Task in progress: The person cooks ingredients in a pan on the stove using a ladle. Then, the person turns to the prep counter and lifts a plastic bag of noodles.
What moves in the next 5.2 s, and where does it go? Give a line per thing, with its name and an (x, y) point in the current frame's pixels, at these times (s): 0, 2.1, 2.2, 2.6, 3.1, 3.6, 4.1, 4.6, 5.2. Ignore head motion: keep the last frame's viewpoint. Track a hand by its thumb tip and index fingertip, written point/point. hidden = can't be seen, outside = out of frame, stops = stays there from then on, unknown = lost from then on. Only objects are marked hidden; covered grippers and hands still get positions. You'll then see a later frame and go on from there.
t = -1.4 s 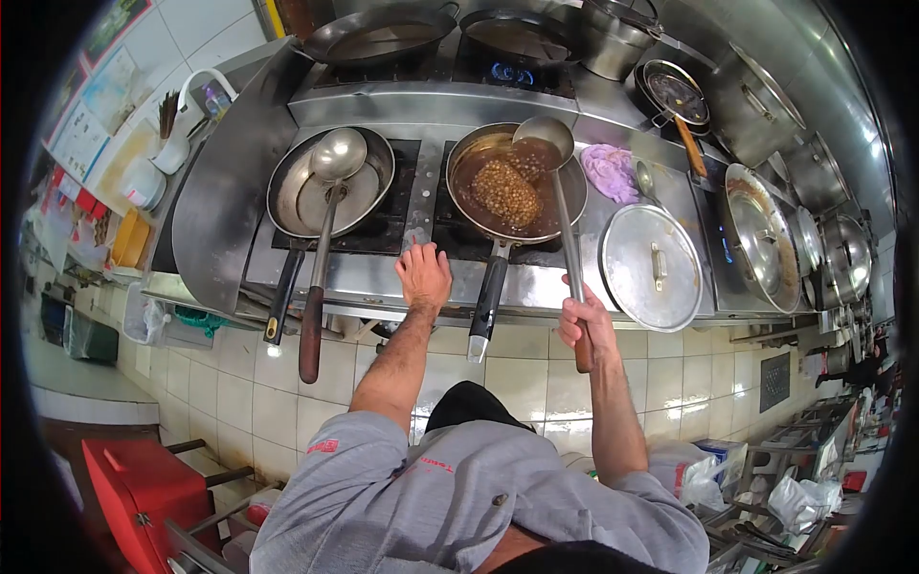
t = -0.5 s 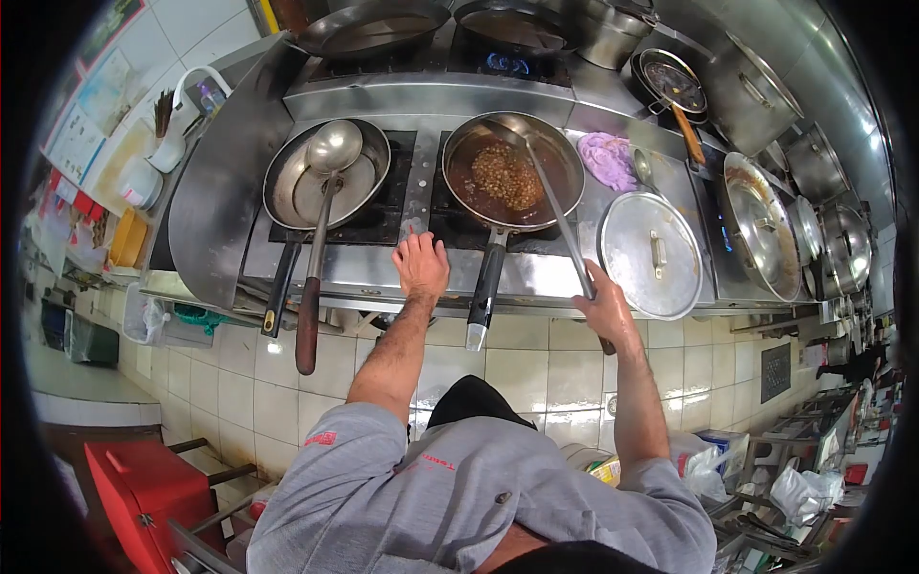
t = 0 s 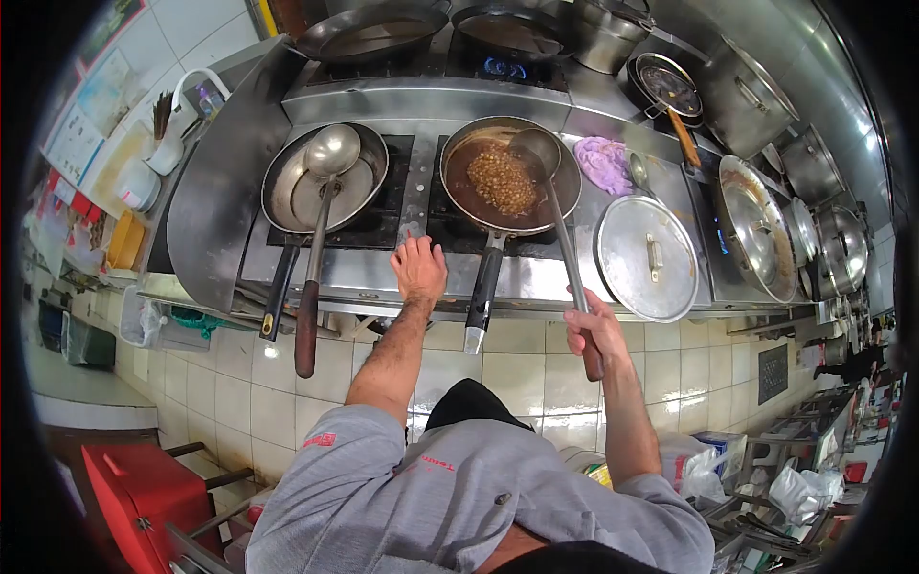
long metal ladle with wooden handle: (561, 232) (568, 231) (570, 234) (578, 237) (549, 216) (570, 238) (561, 242) (558, 225) (568, 242)
right hand: (567, 312)/(567, 287) (578, 306)/(570, 283) (576, 323)/(574, 297) (577, 318)/(590, 287) (555, 282)/(550, 262) (570, 338)/(577, 303) (562, 334)/(571, 299) (568, 290)/(562, 272) (573, 347)/(575, 312)

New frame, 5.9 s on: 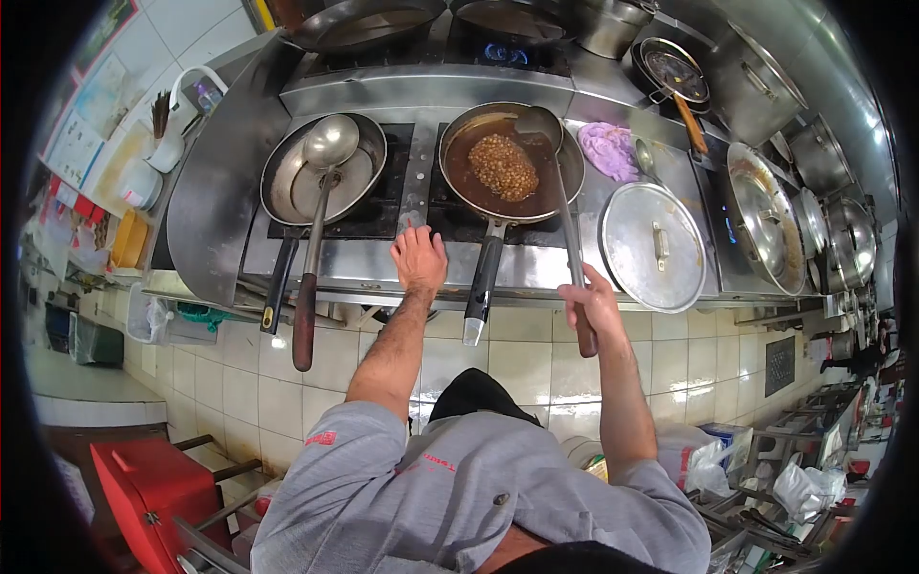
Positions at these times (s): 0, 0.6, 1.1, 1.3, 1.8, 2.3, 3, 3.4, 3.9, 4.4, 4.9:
long metal ladle with wooden handle: (567, 218) (578, 213) (553, 232) (572, 228) (554, 210) (568, 209) (557, 228) (572, 231) (536, 225) (545, 258) (574, 234)
right hand: (566, 286)/(570, 263) (578, 298)/(575, 271) (559, 337)/(564, 297) (572, 327)/(579, 290) (563, 274)/(559, 254) (571, 291)/(569, 264) (556, 319)/(569, 281) (571, 317)/(589, 279) (527, 302)/(542, 271) (535, 364)/(557, 321) (565, 310)/(582, 275)

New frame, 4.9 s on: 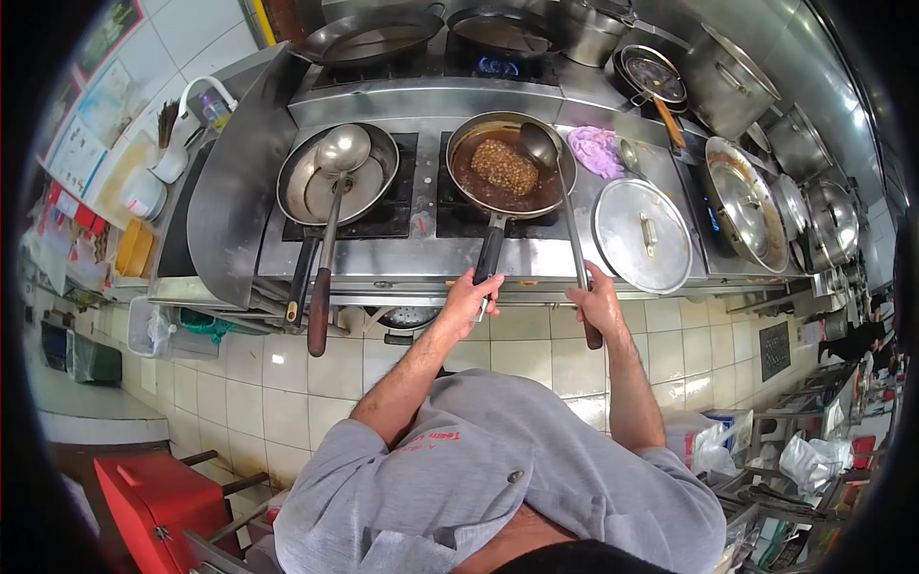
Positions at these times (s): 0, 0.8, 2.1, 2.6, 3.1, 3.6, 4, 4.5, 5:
long metal ladle with wooden handle: (572, 224) (557, 215) outside hidden hidden hidden hidden hidden hidden
left hand: (500, 272)/(495, 274) (437, 302)/(442, 306) (522, 420)/(518, 411) (595, 508)/(597, 498) (639, 550)/(636, 552) (629, 548)/(623, 546) (631, 547)/(624, 547) (647, 549)/(639, 555) (656, 558)/(652, 558)
right hand: (569, 289)/(581, 259) (553, 279)/(567, 252) outside outside outside stops

